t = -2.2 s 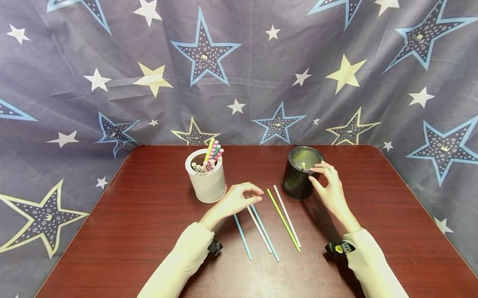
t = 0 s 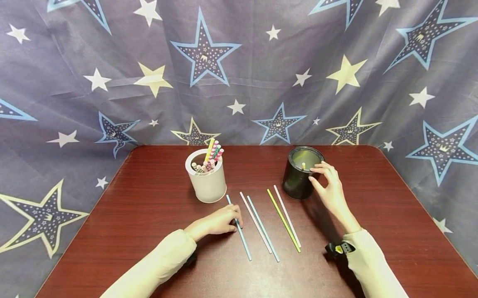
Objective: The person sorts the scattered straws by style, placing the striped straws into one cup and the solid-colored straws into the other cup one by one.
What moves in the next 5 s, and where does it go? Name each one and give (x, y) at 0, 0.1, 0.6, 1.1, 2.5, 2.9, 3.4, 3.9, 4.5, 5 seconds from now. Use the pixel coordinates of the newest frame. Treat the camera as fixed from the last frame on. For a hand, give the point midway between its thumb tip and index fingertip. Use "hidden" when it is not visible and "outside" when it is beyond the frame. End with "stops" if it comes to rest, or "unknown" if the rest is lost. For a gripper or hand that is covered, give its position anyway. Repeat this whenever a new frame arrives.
blue straw: (239, 228) (239, 227) (239, 227) (240, 227) (250, 205) (254, 192) (258, 180) (263, 165) (272, 147) (282, 143)
left hand: (235, 228) (235, 229) (235, 229) (237, 228) (244, 205) (249, 193) (253, 181) (258, 166) (268, 147) (277, 144)

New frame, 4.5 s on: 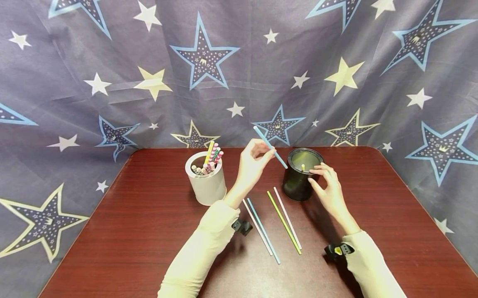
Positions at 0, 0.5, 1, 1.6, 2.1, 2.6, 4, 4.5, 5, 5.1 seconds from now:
blue straw: (271, 148) (281, 145) (288, 150) (298, 165) stops
left hand: (267, 149) (276, 145) (282, 149) (275, 166) (270, 181) (264, 195) (250, 217) (250, 221) stops

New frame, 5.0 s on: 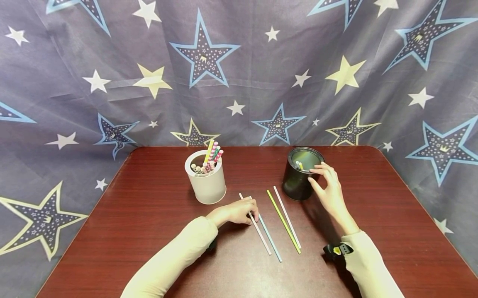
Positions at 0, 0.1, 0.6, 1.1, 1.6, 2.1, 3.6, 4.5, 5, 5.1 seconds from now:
pale pink straw: (255, 223) (255, 223) (254, 224) (256, 221) (263, 215) (268, 195) (275, 148) (286, 148) (298, 165) (298, 165)
left hand: (248, 222) (248, 223) (248, 223) (249, 221) (253, 211) (259, 196) (272, 151) (283, 150) (281, 162) (280, 167)

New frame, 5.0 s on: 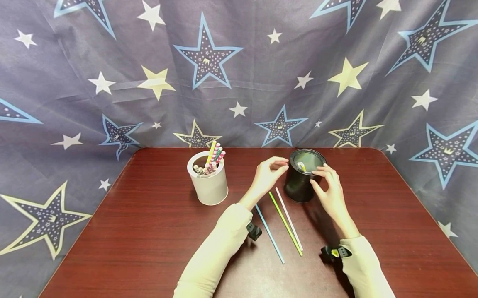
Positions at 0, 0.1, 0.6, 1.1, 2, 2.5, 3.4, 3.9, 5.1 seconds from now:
blue straw: (268, 230) (268, 230) (268, 230) (268, 230) (268, 230) (268, 230) (266, 230) (266, 227) (276, 198)
left hand: (283, 163) (282, 168) (277, 188) (272, 201) (264, 219) (262, 225) (261, 230) (261, 228) (266, 201)

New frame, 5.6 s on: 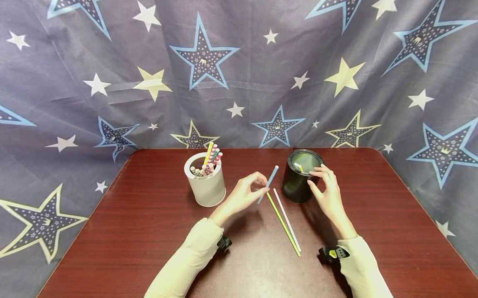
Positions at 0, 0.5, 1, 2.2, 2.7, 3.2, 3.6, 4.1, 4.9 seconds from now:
blue straw: (268, 185) (266, 164) (265, 149) (288, 153) (295, 164) hidden hidden hidden hidden
left hand: (263, 186) (263, 166) (263, 151) (281, 152) (284, 160) (280, 178) (279, 189) (278, 201) (275, 213)

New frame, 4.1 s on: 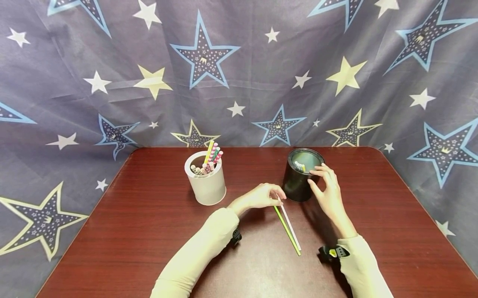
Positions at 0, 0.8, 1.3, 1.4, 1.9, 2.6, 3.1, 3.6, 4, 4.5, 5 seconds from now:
green straw: (283, 223) (283, 223) (283, 223) (282, 223) (282, 223) (284, 220) (289, 216) (288, 203) (286, 190) (283, 173) (279, 156)
left hand: (278, 201) (275, 212) (275, 216) (275, 217) (274, 219) (275, 217) (278, 212) (279, 203) (278, 193) (278, 178) (276, 161)

